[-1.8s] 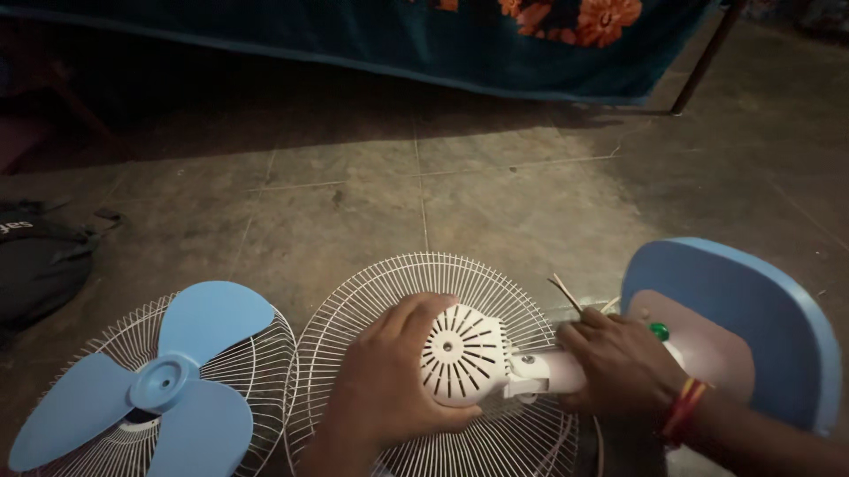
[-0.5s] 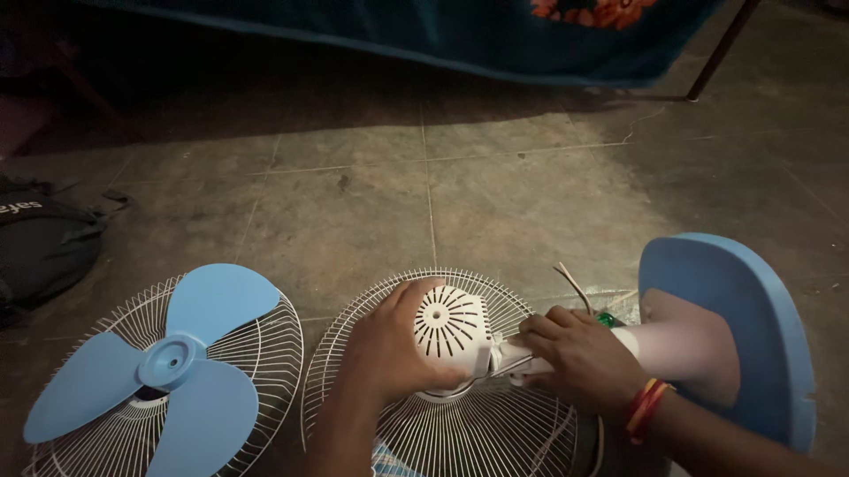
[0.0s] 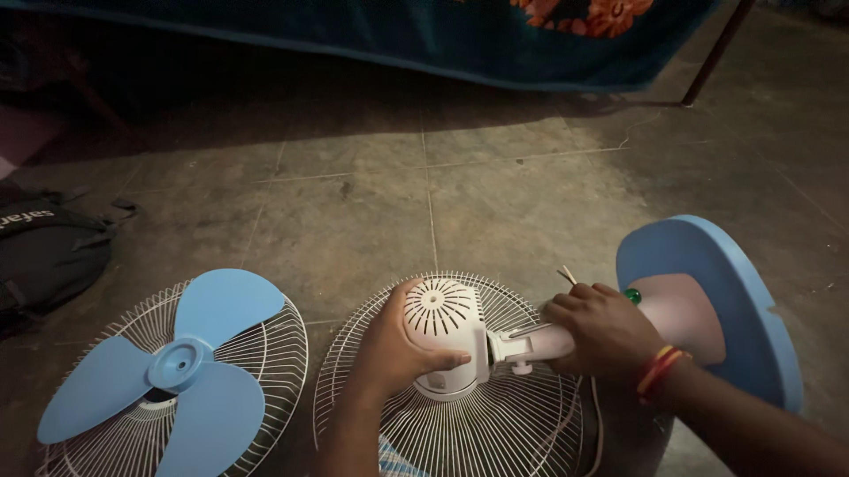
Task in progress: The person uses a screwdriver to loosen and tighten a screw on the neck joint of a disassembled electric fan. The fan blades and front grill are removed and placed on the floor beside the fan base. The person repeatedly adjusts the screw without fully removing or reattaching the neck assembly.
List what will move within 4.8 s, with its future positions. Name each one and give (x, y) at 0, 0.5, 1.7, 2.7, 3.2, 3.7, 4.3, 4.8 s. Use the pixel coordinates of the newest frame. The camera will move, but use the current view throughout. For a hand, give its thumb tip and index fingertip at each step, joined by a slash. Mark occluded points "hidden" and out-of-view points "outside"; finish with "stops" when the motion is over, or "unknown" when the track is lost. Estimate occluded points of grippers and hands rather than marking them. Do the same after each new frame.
white table fan body with blue base and rear grill: (515, 347) (507, 343) (530, 344) (535, 332) (538, 341) (523, 337) stops
screwdriver with green and yellow handle: (564, 322) hidden (610, 348) (548, 412) (527, 409) (545, 442) (537, 419) (528, 409)
left hand: (464, 363)/(422, 281) (465, 362)/(423, 295) (512, 339)/(491, 308) (500, 332)/(500, 329) (506, 336)/(504, 334) (542, 387)/(515, 376) outside/(562, 473) (538, 465)/(553, 473)
right hand: (550, 364)/(537, 312) (536, 367)/(539, 326) (615, 360)/(610, 352) (549, 435)/(541, 400) (524, 414)/(510, 403) (536, 399)/(514, 410) (530, 436)/(535, 414) (549, 428)/(531, 440)

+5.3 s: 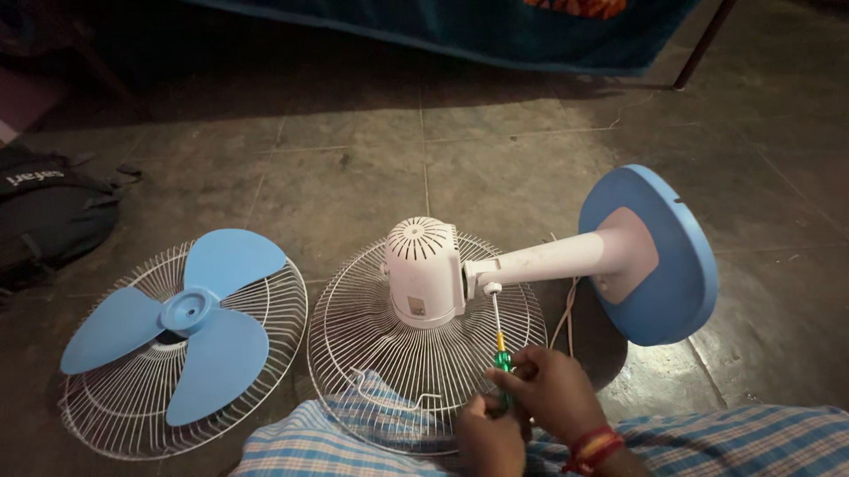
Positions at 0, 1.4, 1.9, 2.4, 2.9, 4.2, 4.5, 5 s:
left hand: (522, 398)/(514, 411) (528, 403)/(533, 402) (516, 381)/(533, 382) (530, 395)/(528, 390) (530, 401)/(534, 396) (522, 390)/(544, 395) (538, 404)/(535, 407) (524, 394)/(545, 406)
right hand: (499, 375)/(517, 369) (506, 375)/(516, 363) (518, 356)/(506, 348) (512, 361)/(507, 352) (514, 369)/(517, 357) (527, 359)/(509, 350) (517, 360)/(514, 345) (520, 366)/(508, 357)

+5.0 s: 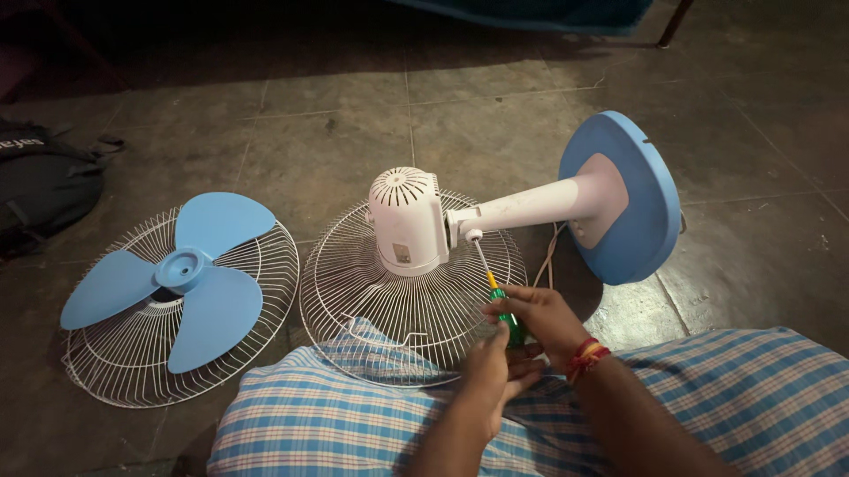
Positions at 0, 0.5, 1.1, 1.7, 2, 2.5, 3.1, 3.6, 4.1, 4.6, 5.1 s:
left hand: (502, 325)/(522, 337) (507, 335)/(513, 339) (492, 324)/(517, 336) (514, 339)/(497, 344) (521, 323)/(547, 346) (513, 337)/(516, 345) (525, 336)/(494, 343) (510, 324)/(524, 337) (517, 341)/(498, 340) (505, 318)/(526, 319) (524, 340)/(499, 340)
right hand: (499, 302)/(489, 297) (497, 303)/(499, 294) (509, 297)/(501, 301) (485, 319)/(490, 317) (503, 292)/(489, 297) (502, 297)/(502, 297) (496, 307)/(488, 315) (517, 301)/(495, 306) (490, 311)/(497, 329) (513, 300)/(495, 307) (494, 307)/(485, 315)

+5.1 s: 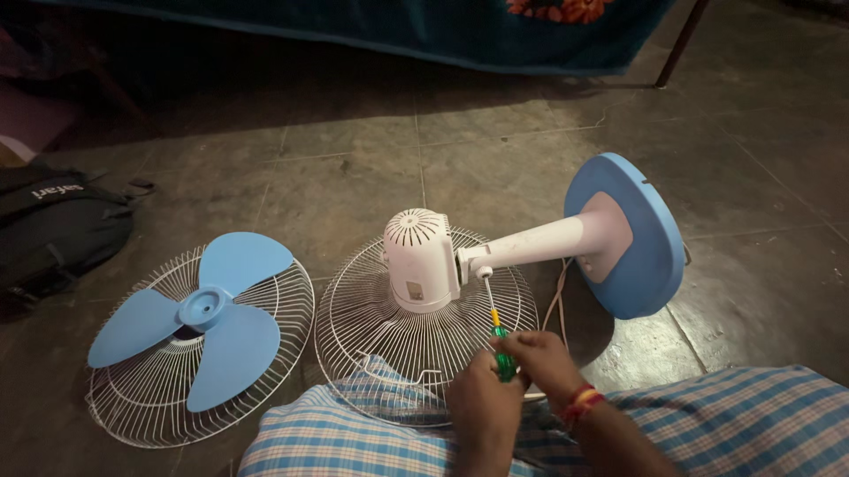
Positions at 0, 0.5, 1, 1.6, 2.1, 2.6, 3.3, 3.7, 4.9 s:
left hand: (528, 373)/(504, 373) (507, 349)/(531, 364) (523, 375)/(495, 366) (520, 356)/(537, 364) (537, 378)/(517, 377) (491, 362)/(512, 364) (504, 368)/(496, 370) (530, 362)/(513, 375) (504, 350)/(531, 360)
right hand: (498, 340)/(490, 348) (517, 334)/(495, 346) (495, 345)/(498, 355) (516, 327)/(501, 344) (507, 333)/(504, 343) (501, 331)/(501, 359) (483, 339)/(500, 352) (510, 334)/(497, 348) (514, 324)/(498, 339)

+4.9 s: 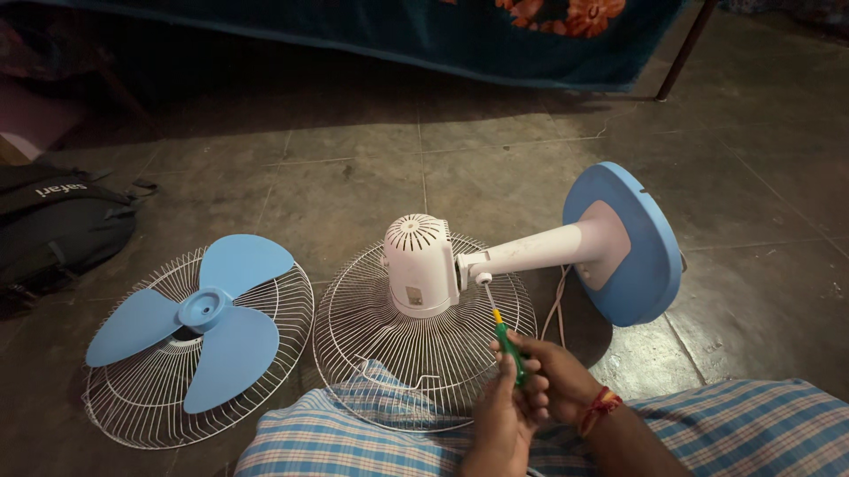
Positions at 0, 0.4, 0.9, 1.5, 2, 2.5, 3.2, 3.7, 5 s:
screwdriver with green and yellow handle: (499, 319) (497, 327) (500, 323) (487, 320) (499, 324) (494, 321) (506, 324) (516, 321) (502, 323)
left hand: (504, 358)/(531, 369) (516, 378)/(511, 401) (505, 361)/(544, 391) (501, 371)/(473, 332) (528, 375)/(502, 381) (504, 356)/(508, 364) (533, 376)/(506, 345) (495, 312)/(493, 312) (496, 301)/(502, 304)
right hand: (514, 332)/(497, 347) (495, 355)/(515, 378) (510, 336)/(496, 357) (490, 341)/(498, 365) (504, 338)/(499, 356) (511, 332)/(494, 344) (496, 341)/(500, 360) (516, 337)/(523, 323) (502, 346)/(508, 348)

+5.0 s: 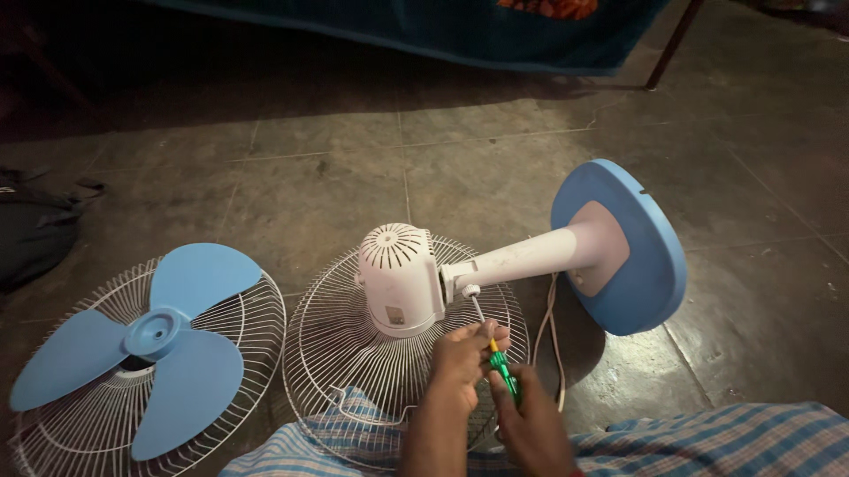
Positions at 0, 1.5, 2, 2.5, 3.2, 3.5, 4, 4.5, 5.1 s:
right hand: (496, 375)/(502, 376) (507, 360)/(506, 374) (510, 367)/(497, 387) (523, 355)/(509, 373) (497, 367)/(511, 367) (498, 373)/(511, 369) (527, 353)/(517, 373) (503, 381)/(522, 380) (518, 358)/(505, 379)

